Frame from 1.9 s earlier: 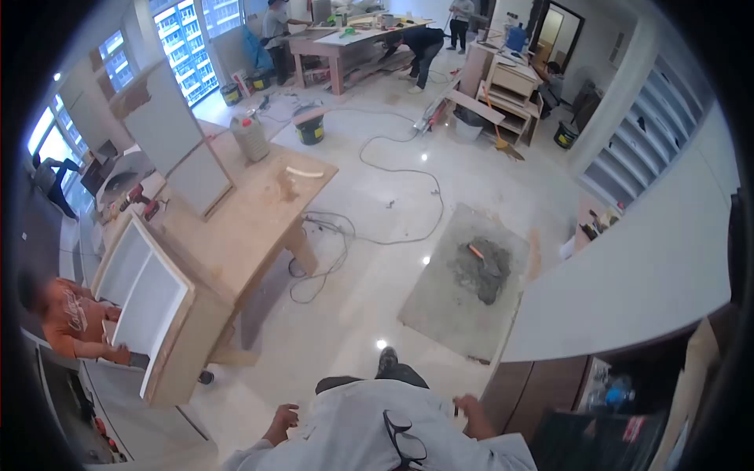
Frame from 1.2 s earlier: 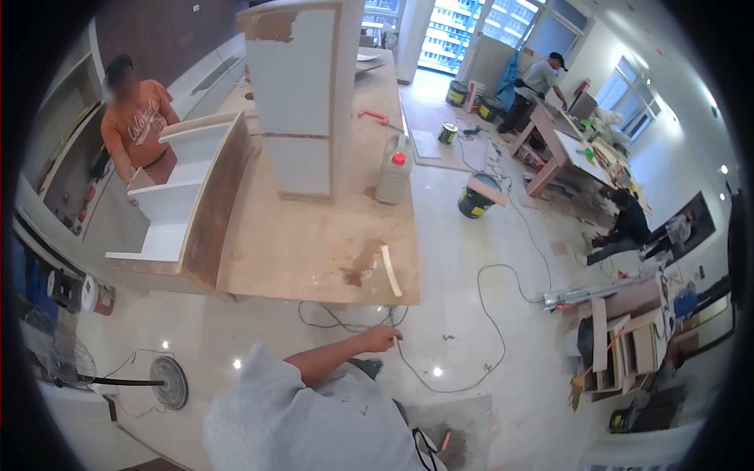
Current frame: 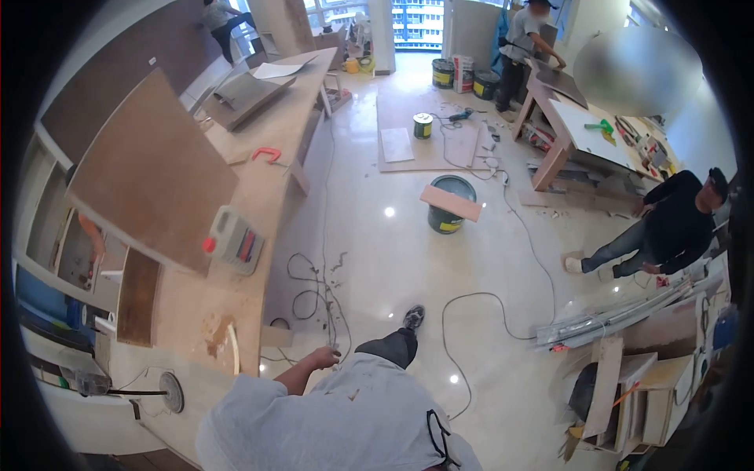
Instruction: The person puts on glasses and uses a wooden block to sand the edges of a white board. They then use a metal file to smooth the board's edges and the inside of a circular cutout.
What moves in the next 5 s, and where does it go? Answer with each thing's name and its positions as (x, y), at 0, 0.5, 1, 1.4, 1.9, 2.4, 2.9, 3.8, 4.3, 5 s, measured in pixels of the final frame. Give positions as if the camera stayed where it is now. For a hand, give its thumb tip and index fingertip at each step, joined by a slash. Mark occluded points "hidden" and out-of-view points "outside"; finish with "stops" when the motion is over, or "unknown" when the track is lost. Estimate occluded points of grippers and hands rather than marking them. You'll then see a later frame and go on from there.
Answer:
wooden block with metal blade: (483, 411) (505, 353) (539, 280) (575, 206) (642, 151) (653, 129) (654, 123) (588, 107) (611, 107) (607, 64)
black-framed eyeglasses: (439, 438) (439, 438) (439, 438) (439, 438) (439, 438) (628, 102) (631, 78) (581, 100) (591, 97) (597, 54)
left hand: (338, 363)/(341, 356) (399, 245)/(398, 244) (453, 221)/(451, 221) (528, 148)/(526, 149) (609, 80)/(620, 89) (622, 96)/(631, 107) (631, 77)/(637, 87) (580, 92)/(583, 111) (583, 91)/(585, 96) (585, 46)/(585, 46)
right hand: (456, 427)/(452, 441) (504, 345)/(514, 357) (538, 272)/(540, 275) (576, 197)/(575, 207) (637, 146)/(641, 151) (653, 125)/(651, 129) (646, 121)/(653, 118) (584, 104)/(585, 104) (603, 102)/(605, 102) (603, 58)/(608, 58)

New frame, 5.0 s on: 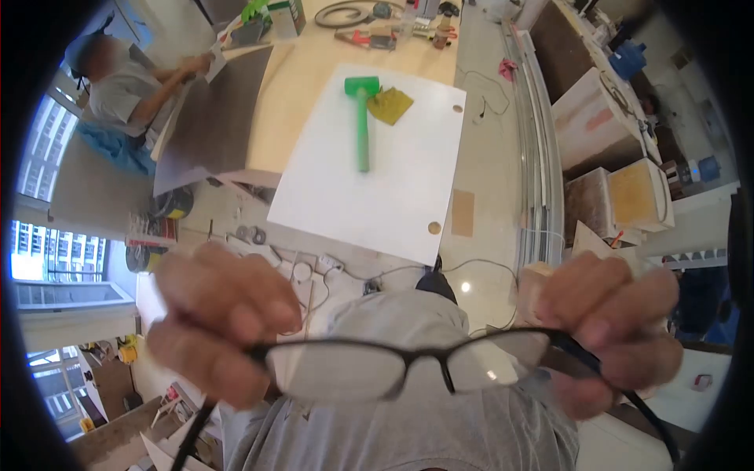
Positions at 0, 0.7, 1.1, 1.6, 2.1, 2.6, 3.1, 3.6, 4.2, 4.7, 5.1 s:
wooden block with metal blade: (536, 294) (584, 324) (505, 235) (494, 181) (471, 99) (467, 97) (467, 96) (468, 96) (468, 101) (468, 105) (467, 116)
left hand: (258, 383)/(244, 366) (177, 343)/(120, 289) (379, 174)/(383, 163) (415, 133)/(416, 112) (411, 121)/(407, 103) (411, 122)/(406, 105) (425, 130)/(426, 118) unknown
right hand: (546, 409)/(596, 377) (662, 446)/(654, 426) (508, 215)/(504, 219) (500, 167)/(489, 174) (478, 88)/(472, 89) (473, 86)/(469, 89) (472, 87)/(470, 91) (473, 89)/(471, 91) (472, 94)/(471, 94) (472, 99)/(471, 98) (472, 108)/(471, 109)

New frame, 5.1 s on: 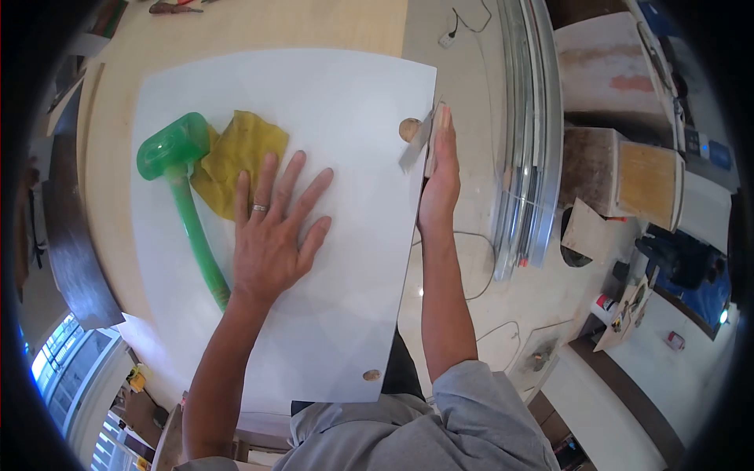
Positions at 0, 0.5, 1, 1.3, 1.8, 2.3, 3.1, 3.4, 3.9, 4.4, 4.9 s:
wooden block with metal blade: (432, 137) (439, 75) hidden hidden hidden hidden hidden hidden hidden hidden hidden
right hand: (447, 127)/(443, 106) (454, 57)/(443, 49) unknown

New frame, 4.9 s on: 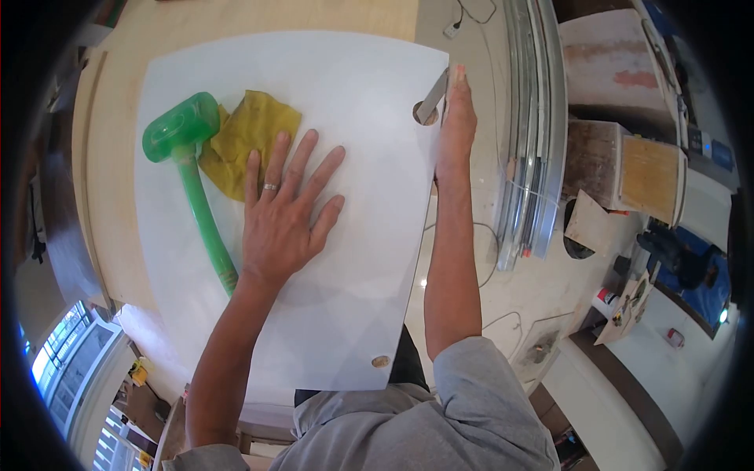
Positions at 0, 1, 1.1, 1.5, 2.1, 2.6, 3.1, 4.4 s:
wooden block with metal blade: hidden hidden hidden hidden hidden (446, 96) (446, 103) (439, 155)
left hand: (335, 197)/(339, 152) (389, 128)/(423, 102) (388, 127)/(422, 103) (388, 125)/(421, 104) (388, 122)/(419, 105) (393, 121)/(416, 91) (401, 118)/(415, 90) (415, 115)/(416, 95)

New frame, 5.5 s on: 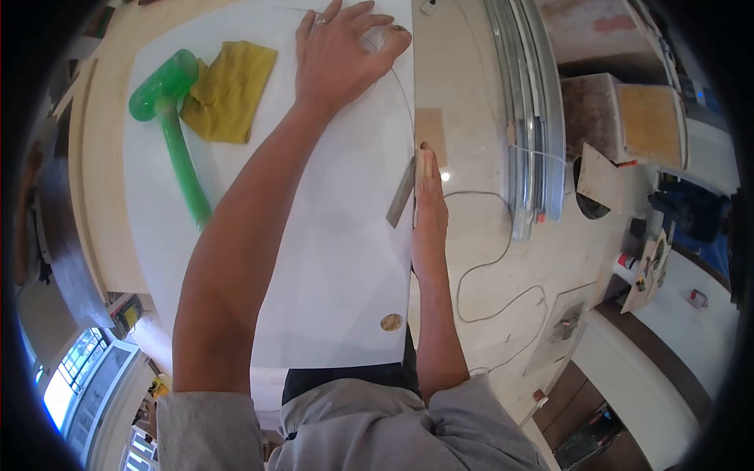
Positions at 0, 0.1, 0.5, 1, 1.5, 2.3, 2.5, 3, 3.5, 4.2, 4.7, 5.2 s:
wooden block with metal blade: (419, 179) (420, 189) (420, 208) (417, 209) (412, 290) (419, 210) (418, 186) (417, 213) (417, 231) (416, 263) (415, 283) (410, 323)
left hand: (403, 38)/(384, 21) (404, 37)/(384, 21) (404, 40)/(374, 22) (347, 212)/(354, 169) (348, 218)/(339, 174) (346, 210)/(351, 169) unknown
right hand: (430, 173)/(428, 148) (429, 183)/(428, 157) (424, 204)/(422, 176) (425, 214)/(423, 178) (419, 295)/(417, 258) (426, 209)/(423, 172) (428, 184)/(421, 147) (426, 218)/(426, 181) (427, 237)/(424, 197) (423, 271)/(422, 232) (418, 289)/(417, 250) (418, 333)/(417, 297)

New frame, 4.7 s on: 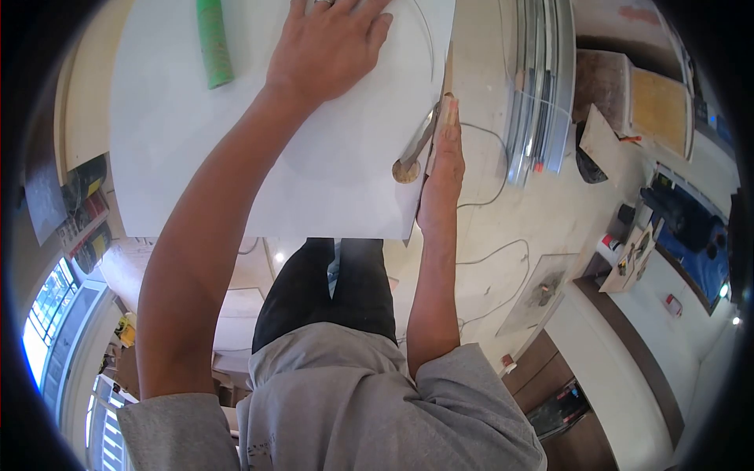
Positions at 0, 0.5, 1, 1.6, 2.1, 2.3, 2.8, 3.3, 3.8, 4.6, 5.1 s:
wooden block with metal blade: (441, 126) (426, 186) (445, 97) (446, 98) (442, 107) (441, 117) (435, 136) (427, 149) (415, 193) (430, 137) (428, 142)
right hand: (450, 122)/(444, 98) (439, 191)/(435, 160) (456, 92)/(449, 74) (460, 95)/(451, 75) (454, 109)/(451, 88) (453, 120)/(450, 96) (444, 140)/(444, 112) (435, 153)/(433, 125) (426, 196)/(425, 165) (437, 140)/(437, 112) (436, 150)/(430, 127)

